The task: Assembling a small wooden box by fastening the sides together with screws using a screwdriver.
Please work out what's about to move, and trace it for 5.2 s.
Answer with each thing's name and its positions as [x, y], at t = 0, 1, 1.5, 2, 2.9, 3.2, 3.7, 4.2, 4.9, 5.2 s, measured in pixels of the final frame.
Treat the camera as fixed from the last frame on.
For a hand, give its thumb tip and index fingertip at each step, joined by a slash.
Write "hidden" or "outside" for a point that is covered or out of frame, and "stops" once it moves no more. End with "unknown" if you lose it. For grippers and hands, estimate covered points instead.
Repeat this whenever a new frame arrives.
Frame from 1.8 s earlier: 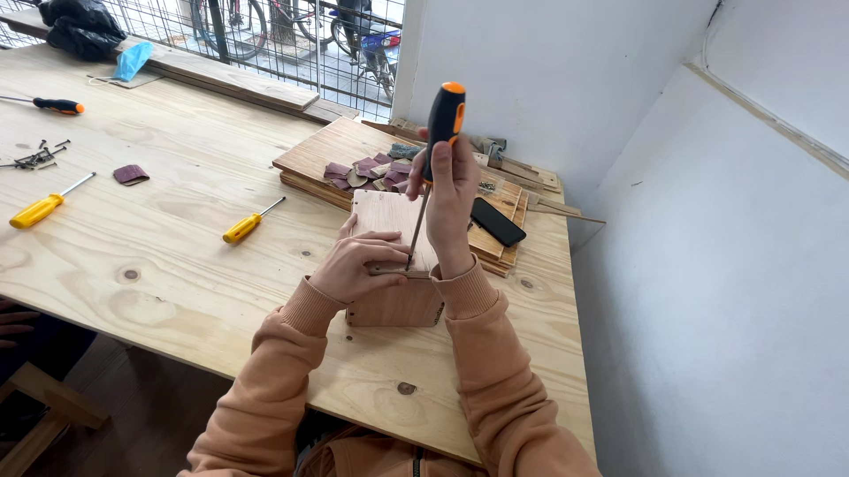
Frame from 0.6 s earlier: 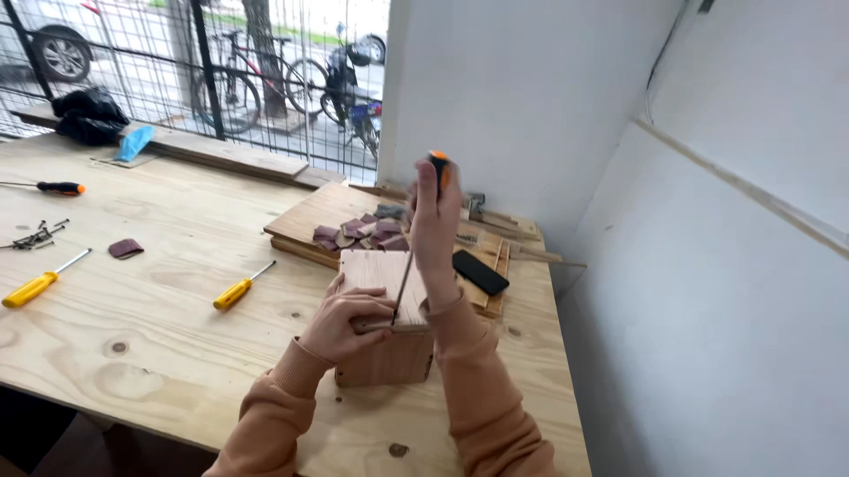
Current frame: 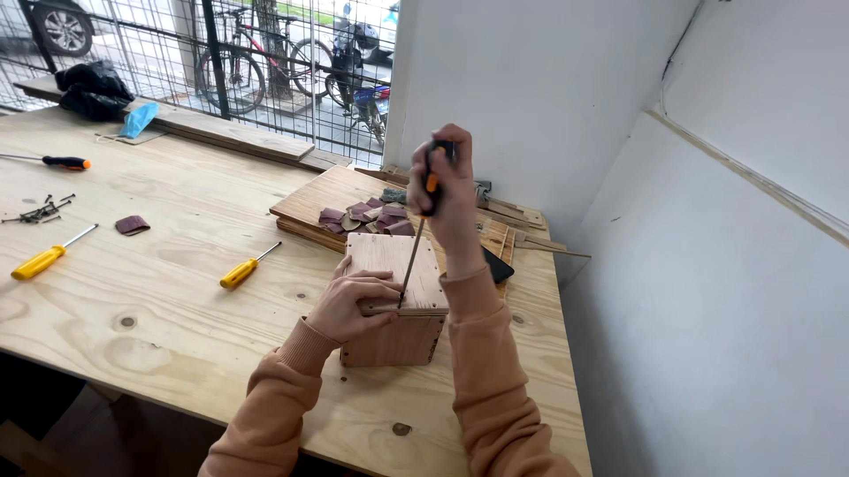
black and orange screwdriver: [428, 199] [417, 207] [434, 211] [424, 211] [425, 205] [431, 210] [416, 213] [408, 211] [423, 207] [424, 215]
right hand: [439, 150]/[439, 135] [427, 161]/[429, 141] [440, 178]/[475, 134] [426, 177]/[455, 135] [424, 179]/[428, 172] [443, 177]/[417, 180] [431, 188]/[397, 195] [425, 189]/[387, 199] [412, 181]/[414, 191] [451, 176]/[409, 166]

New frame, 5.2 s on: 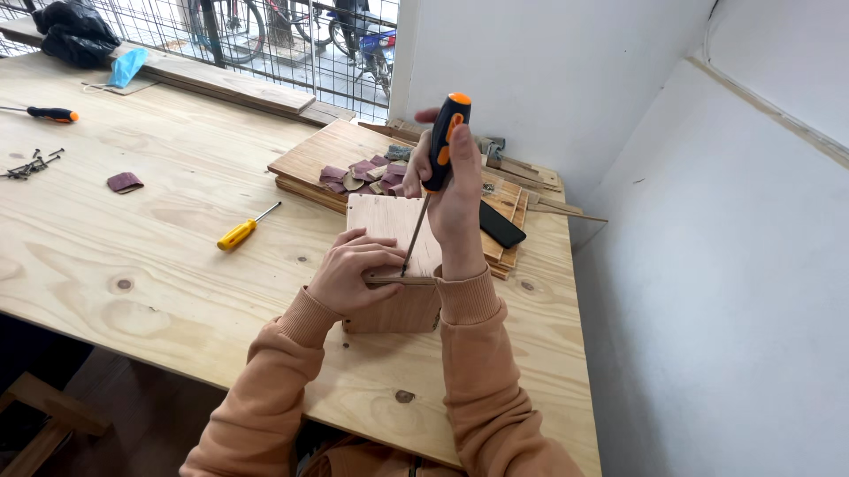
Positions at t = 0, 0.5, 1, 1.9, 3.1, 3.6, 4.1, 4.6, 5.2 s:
black and orange screwdriver: [435, 172] [436, 174] [428, 164] [407, 171] [438, 172] [437, 169] [429, 168] [421, 167] [431, 172]
left hand: [400, 287]/[406, 266] [394, 291]/[403, 261] [395, 285]/[399, 260] [387, 218]/[374, 187] [363, 207]/[360, 202] [356, 203]/[350, 205] [354, 201]/[350, 204] [353, 202]/[352, 204] [363, 205]/[361, 195]
right hand: [467, 127]/[418, 115] [444, 135]/[428, 103] [417, 138]/[439, 102] [403, 147]/[411, 133] [440, 136]/[431, 131] [458, 134]/[433, 125] [453, 141]/[425, 120] [452, 133]/[391, 129] [438, 131]/[419, 138]

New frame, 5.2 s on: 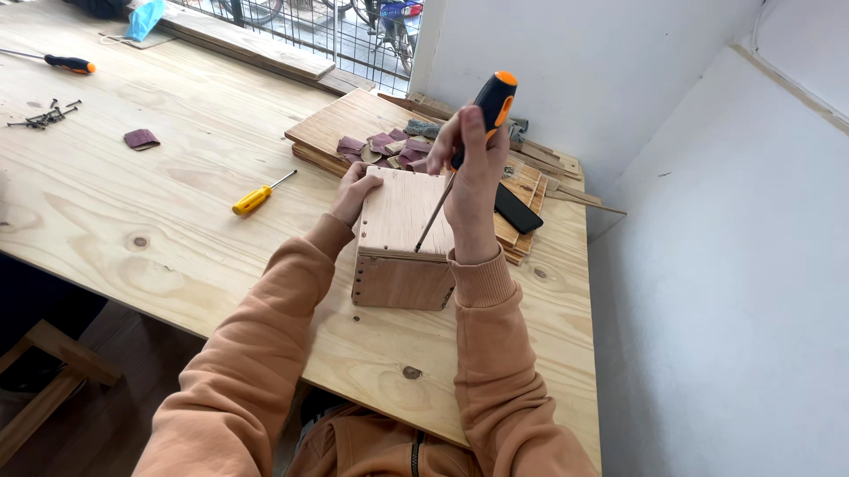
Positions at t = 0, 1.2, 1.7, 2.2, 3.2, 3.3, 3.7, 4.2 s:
black and orange screwdriver: [464, 150] [456, 153] [446, 153] [455, 148] [454, 144] [456, 155] stops
left hand: [382, 179]/[381, 169] [425, 230]/[429, 216] stops
right hand: [476, 106]/[454, 112] [506, 115]/[440, 121] [474, 118]/[420, 128] [444, 123]/[444, 135] [456, 120]/[433, 143] [485, 125]/[438, 149] [468, 122]/[437, 147] [457, 127]/[427, 150]

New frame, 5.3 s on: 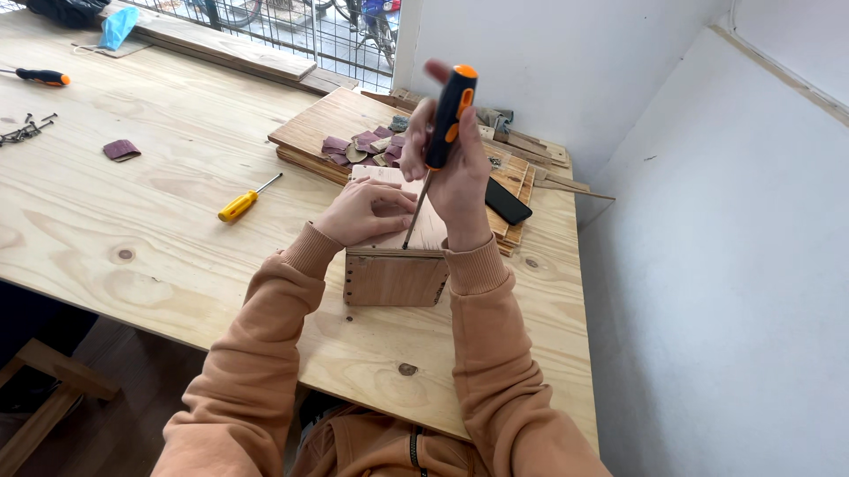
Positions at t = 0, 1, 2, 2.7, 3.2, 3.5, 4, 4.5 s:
black and orange screwdriver: [440, 146] [434, 150] [428, 149] [431, 151] [431, 154] [445, 156] [419, 137] [431, 144]
left hand: [413, 222]/[417, 211] [411, 221]/[416, 211] [411, 222]/[414, 211] [412, 222]/[416, 213] [413, 222]/[417, 212] [395, 204]/[392, 176] stops
right hand: [468, 106]/[426, 66] [433, 134]/[455, 69] [415, 130]/[450, 62] [419, 127]/[450, 72] [456, 116]/[451, 87] [470, 114]/[465, 80] [412, 60]/[408, 64] [440, 76]/[431, 63]

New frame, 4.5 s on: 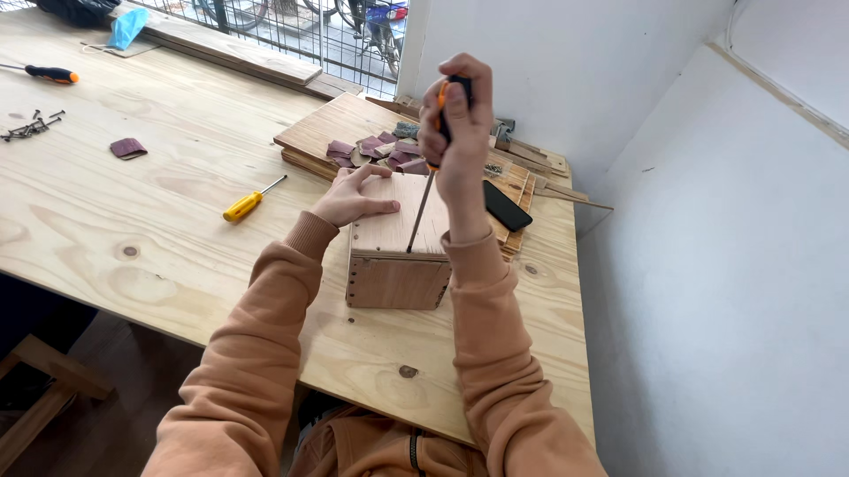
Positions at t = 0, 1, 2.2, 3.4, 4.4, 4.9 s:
black and orange screwdriver: [439, 148] [460, 147] [436, 148] [478, 250] [519, 244] [485, 234]
small wooden box: [399, 242] [399, 243] [397, 246] [404, 237] [431, 254] [396, 247]
left hand: [398, 208]/[392, 176] [397, 206]/[392, 175] [397, 210]/[391, 178] [375, 169]/[378, 178] [372, 219]/[364, 175] [395, 296]/[357, 216]
right hand: [451, 83]/[442, 70] [448, 88]/[449, 78] [439, 84]/[436, 83] [450, 250]/[451, 236] [487, 242]/[500, 230] [461, 241]/[470, 221]

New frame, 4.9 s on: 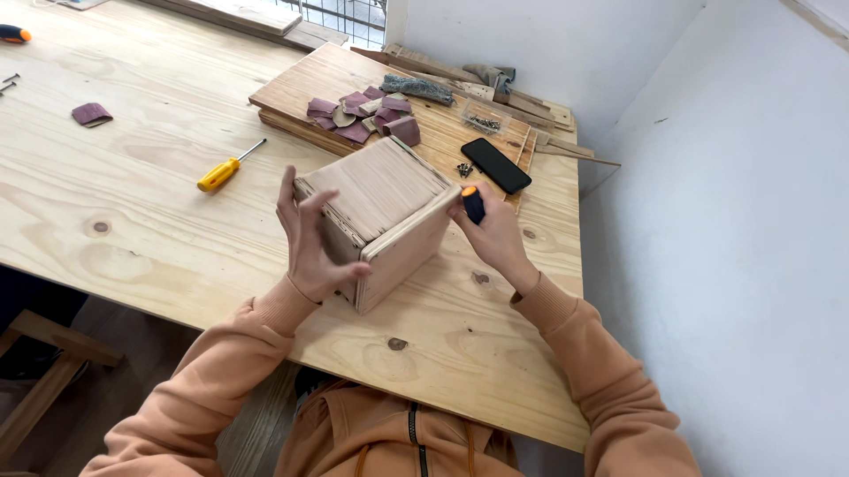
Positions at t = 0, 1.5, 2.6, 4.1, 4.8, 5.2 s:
black and orange screwdriver: [472, 207] [451, 251] [451, 251] [518, 259] [510, 266] [508, 267]
small wooden box: [379, 221] [367, 191] [371, 186] [360, 178] stops
small dark screw: hidden [460, 170] [423, 243] [404, 237] [409, 236] [412, 239]
left hand: [378, 276]/[334, 191] [423, 219]/[379, 189] [422, 223]/[380, 181] [409, 219]/[393, 163] [410, 234]/[400, 230] [410, 235]/[399, 230]
right hand: [451, 212]/[461, 189] [463, 175]/[462, 168] [426, 247]/[426, 243] [553, 276]/[530, 253] [519, 278]/[526, 263] [518, 281]/[524, 262]

